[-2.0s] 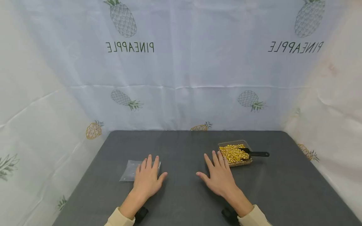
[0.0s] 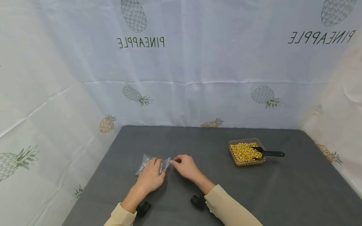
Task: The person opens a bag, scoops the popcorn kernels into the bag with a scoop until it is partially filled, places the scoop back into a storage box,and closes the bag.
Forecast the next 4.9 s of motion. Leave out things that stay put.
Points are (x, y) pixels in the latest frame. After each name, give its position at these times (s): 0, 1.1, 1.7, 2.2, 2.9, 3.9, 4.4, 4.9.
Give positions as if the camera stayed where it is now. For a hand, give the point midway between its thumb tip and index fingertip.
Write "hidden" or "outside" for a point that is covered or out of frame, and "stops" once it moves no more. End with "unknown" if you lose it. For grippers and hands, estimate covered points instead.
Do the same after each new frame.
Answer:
small clear plastic zip bag: (150, 164) (162, 166) (167, 163) (170, 163) (181, 166) (194, 162) (197, 162) (199, 163)
left hand: (162, 167) (165, 167) (175, 168) (175, 168) (181, 167) (192, 162) (195, 161) (197, 161)
right hand: (170, 164) (169, 165) (174, 161) (175, 162) (182, 164) (196, 160) (200, 159) (202, 160)

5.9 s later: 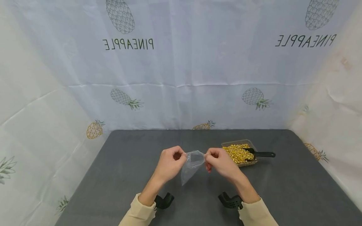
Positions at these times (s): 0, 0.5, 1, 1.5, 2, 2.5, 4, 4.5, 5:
small clear plastic zip bag: (192, 166) (203, 162) (201, 162) (197, 161) (199, 162) (199, 161) (198, 162) (194, 163) (193, 164)
left hand: (186, 160) (196, 157) (208, 160) (207, 158) (208, 161) (207, 161) (206, 162) (201, 163) (201, 164)
right hand: (207, 162) (209, 159) (207, 158) (208, 159) (210, 158) (210, 159) (209, 158) (216, 160) (231, 160)

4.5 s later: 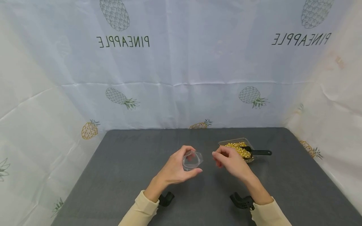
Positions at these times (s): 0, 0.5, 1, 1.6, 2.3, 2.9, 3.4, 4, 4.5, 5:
right hand: (214, 159) (228, 158) (242, 159) (254, 153) stops

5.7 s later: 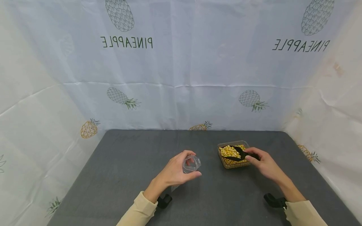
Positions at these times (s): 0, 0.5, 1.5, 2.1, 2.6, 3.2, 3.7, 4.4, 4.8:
small clear plastic zip bag: (191, 166) (191, 166) (190, 166) (189, 168) (189, 169) (188, 170) (188, 171) (187, 173) (188, 174)
black plastic scoop: (240, 154) (232, 155) (215, 158) (212, 160) (211, 162) (208, 163) (205, 164) (202, 162) (202, 162)
right hand: (246, 156) (238, 156) (222, 160) (218, 161) (216, 162) (212, 164) (209, 165) (206, 164) (206, 163)

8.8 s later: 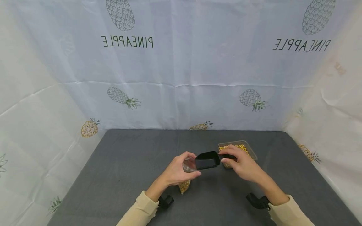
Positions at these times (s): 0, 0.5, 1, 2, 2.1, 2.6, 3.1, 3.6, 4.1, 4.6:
black plastic scoop: (214, 159) (223, 159) (239, 156) (252, 152) (252, 152) (250, 153) (249, 154) (246, 155) (246, 155) (243, 155)
right hand: (221, 161) (231, 159) (247, 156) (261, 152) (261, 153) (259, 154) (256, 156) (253, 157) (252, 157) (248, 157)

